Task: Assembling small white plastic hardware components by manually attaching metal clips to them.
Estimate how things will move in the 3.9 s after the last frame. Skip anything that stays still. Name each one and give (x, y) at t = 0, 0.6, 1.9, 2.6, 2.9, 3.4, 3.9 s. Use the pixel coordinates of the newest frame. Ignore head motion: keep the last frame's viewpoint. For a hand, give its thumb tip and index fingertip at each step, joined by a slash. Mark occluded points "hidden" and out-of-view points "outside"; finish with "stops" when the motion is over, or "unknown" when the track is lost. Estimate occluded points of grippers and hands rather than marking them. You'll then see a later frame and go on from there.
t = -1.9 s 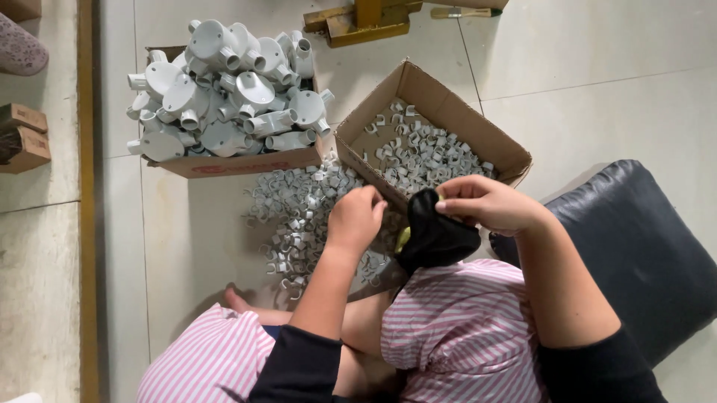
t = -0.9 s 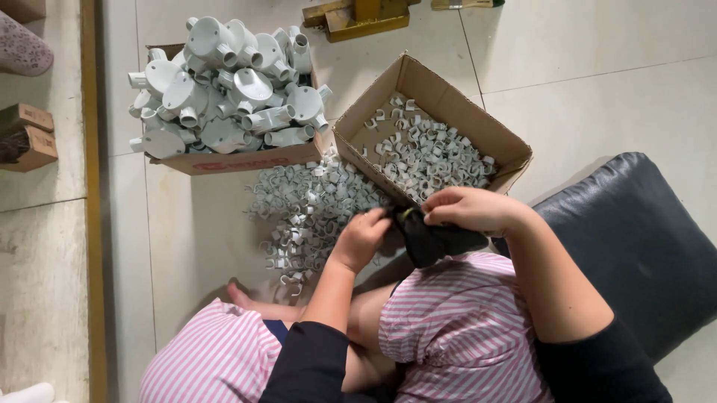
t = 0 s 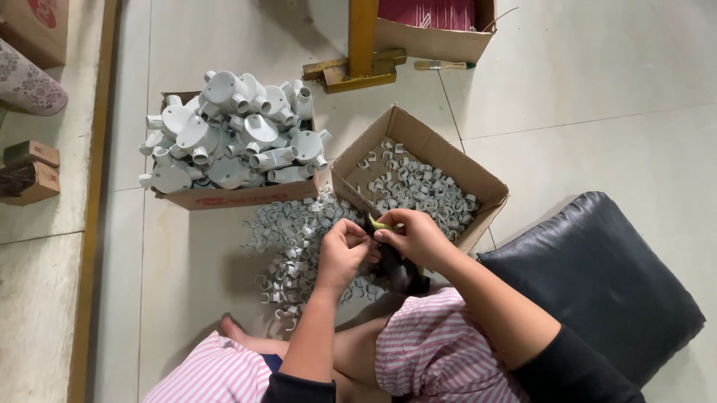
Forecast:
black and yellow-green cloth: (398, 266) (393, 248) (400, 251) (428, 286) (429, 278) (434, 262) (419, 262)
small white plastic clip: (367, 222) (376, 229) (383, 227) hidden hidden hidden hidden
left hand: (370, 241)/(367, 236) (371, 234)/(380, 247) (377, 230)/(381, 254) (379, 236)/(371, 210) (387, 301)/(384, 290) (384, 281)/(386, 284) (376, 250)/(380, 222)
right hand: (379, 233)/(379, 226) (394, 213)/(391, 208) (391, 227)/(383, 216) (437, 288)/(432, 290) (442, 278)/(438, 279) (459, 246)/(449, 246) (411, 242)/(402, 232)

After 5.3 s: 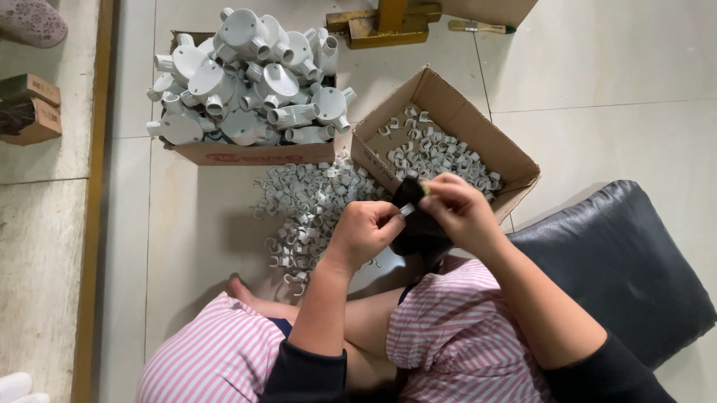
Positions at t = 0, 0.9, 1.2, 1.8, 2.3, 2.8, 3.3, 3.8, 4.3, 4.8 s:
black and yellow-green cloth: (419, 229) (429, 225) (422, 240) (477, 208) (493, 291) (476, 279) (446, 241) (424, 241) (414, 247) (416, 242)
small white plastic clip: (407, 209) (409, 205) (421, 219) (395, 190) hidden hidden hidden hidden hidden hidden
small white plastic clip: hidden hidden hidden hidden hidden hidden (381, 203) (364, 197) (399, 209) (404, 210)
left hand: (401, 215)/(405, 221) (399, 216)/(407, 218) (408, 226)/(417, 225) (400, 208)/(397, 212) (428, 223)/(422, 186) (403, 240)/(410, 231) (383, 210)/(386, 194) (364, 200)/(371, 187) (401, 212)/(401, 202) (403, 207)/(398, 194)
right hand: (420, 201)/(415, 188) (439, 193)/(425, 190) (432, 216)/(416, 199) (552, 178)/(539, 187) (545, 306)/(539, 312) (498, 275)/(498, 286) (448, 213)/(441, 217) (418, 213)/(412, 211) (405, 214)/(398, 207) (412, 207)/(412, 213)

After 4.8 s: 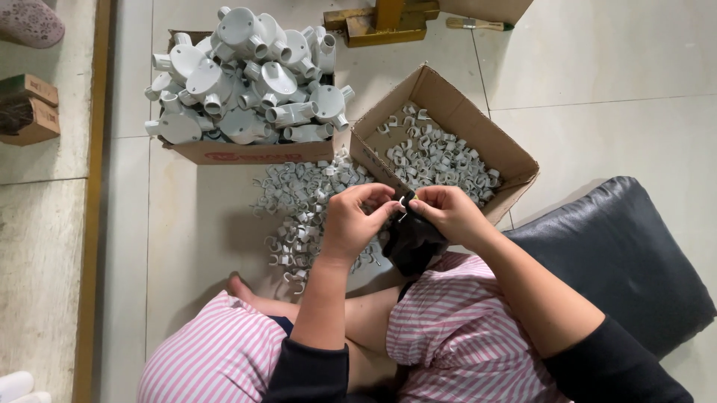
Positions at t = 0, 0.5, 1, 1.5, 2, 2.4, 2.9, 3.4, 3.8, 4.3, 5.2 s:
black and yellow-green cloth: (413, 240) (414, 239) (411, 244) (416, 239) (412, 242) (419, 236) (411, 242) (418, 240) (434, 229) (453, 263) (444, 250)
left hand: (401, 205)/(395, 191) (397, 206)/(398, 222) (398, 206)/(396, 225) (391, 207)/(384, 228) (402, 208)/(395, 227) (389, 194)/(391, 222) (403, 203)/(403, 229) (407, 206)/(403, 232) (392, 197)/(391, 222) (412, 209)/(406, 183) (374, 232)/(376, 235)
right hand: (410, 205)/(409, 211) (412, 206)/(402, 204) (408, 219)/(406, 203) (427, 211)/(423, 200) (419, 216)/(416, 202) (426, 213)/(423, 194) (415, 214)/(413, 207) (420, 208)/(420, 202) (454, 191)/(449, 192) (464, 250)/(460, 256) (444, 238)/(448, 236)

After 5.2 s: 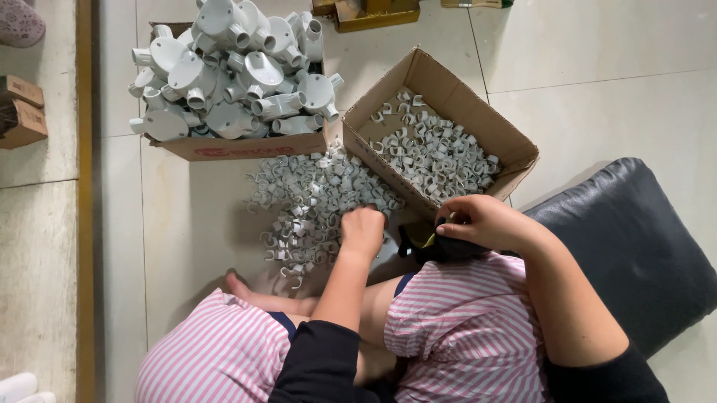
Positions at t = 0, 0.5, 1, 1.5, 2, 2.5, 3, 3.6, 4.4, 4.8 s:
black and yellow-green cloth: (439, 243) (438, 242) (434, 234) (418, 231) (411, 229) (405, 226) (405, 219) (414, 220) (422, 214) (426, 241)
small white plastic clip: hidden hidden (402, 225) (399, 224) hidden hidden hidden (404, 192) (405, 194) (407, 171)
left hand: (371, 225)/(373, 227) (376, 233)/(379, 240) (392, 231)/(386, 232) (384, 225)/(375, 232) (394, 216)/(393, 220) (397, 201)/(398, 218) (397, 193)/(400, 212) (398, 192)/(404, 216) (398, 197)/(398, 214) (408, 184)/(403, 190)
right hand: (438, 231)/(443, 228) (438, 230)/(443, 228) (428, 217)/(425, 203) (417, 210)/(404, 197) (413, 221)/(404, 197) (407, 201)/(399, 193) (415, 199)/(414, 190) (423, 196)/(418, 188) (436, 182)/(434, 176) (436, 246)/(439, 243)

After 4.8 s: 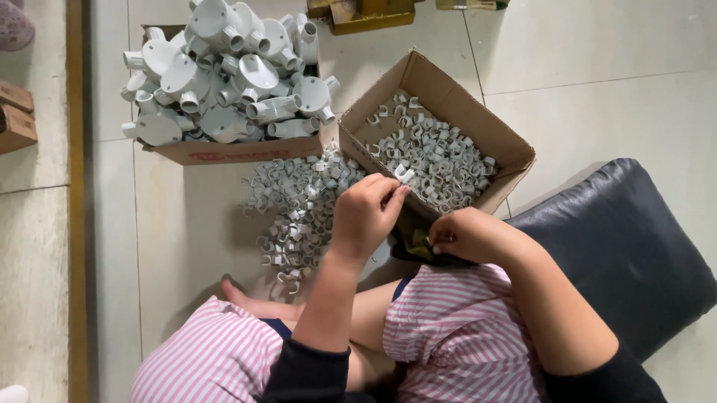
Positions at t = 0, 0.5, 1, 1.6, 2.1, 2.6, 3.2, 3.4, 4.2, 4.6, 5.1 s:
black and yellow-green cloth: (423, 244) (431, 218) (475, 209) (424, 217) (421, 228) (421, 230) (416, 227) (414, 235) (434, 222) (432, 232) (478, 211)
small white plastic clip: hidden hidden hidden (391, 198) (406, 210) (407, 204) hidden hidden (419, 215) (428, 210) (412, 178)
left hand: (405, 188)/(399, 194) (365, 213)/(368, 214) (370, 209)/(374, 209) (393, 198)/(399, 187) (410, 214)/(410, 210) (410, 218)/(404, 241) (409, 228)/(388, 240) (403, 230)/(385, 243) (411, 226)/(408, 242) (420, 214)/(426, 225) (411, 188)/(406, 203)
right hand: (433, 250)/(436, 246) (453, 196)/(445, 194) (518, 174)/(508, 176) (424, 199)/(421, 184) (415, 206)/(414, 201) (416, 210)/(420, 202) (410, 215)/(407, 194) (417, 217)/(406, 215) (437, 202)/(430, 187) (435, 207)/(422, 200) (513, 174)/(498, 168)

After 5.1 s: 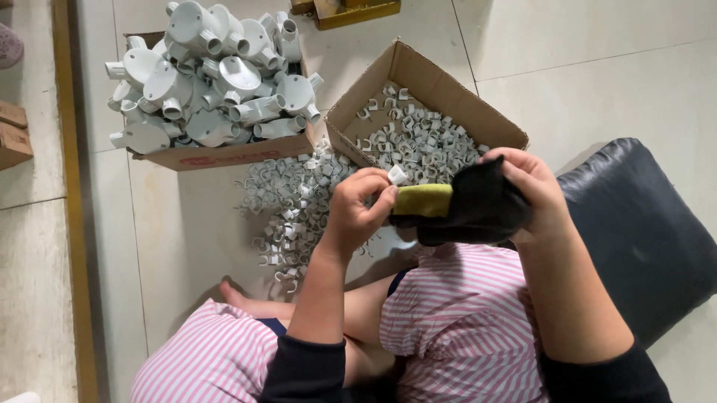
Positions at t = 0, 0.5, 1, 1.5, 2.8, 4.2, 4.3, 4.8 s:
black and yellow-green cloth: (465, 206) (470, 239) (453, 239) (422, 227) (398, 238) (417, 232) (420, 224) (410, 237)
small white plastic clip: hidden hidden hidden (366, 192) hidden (402, 219) (393, 210) hidden
left hand: (396, 186)/(392, 202) (377, 226)/(384, 228) (352, 215)/(355, 211) (379, 203)/(369, 177) (381, 209)/(385, 225) (395, 223)/(389, 242) (386, 219)/(381, 236) (397, 224)/(375, 235)
right hand: (498, 167)/(483, 161) (529, 214)/(517, 221) (452, 219)/(443, 223) (419, 198)/(410, 183) (391, 215)/(375, 197) (414, 205)/(409, 190) (434, 191)/(429, 177) (393, 214)/(388, 195)

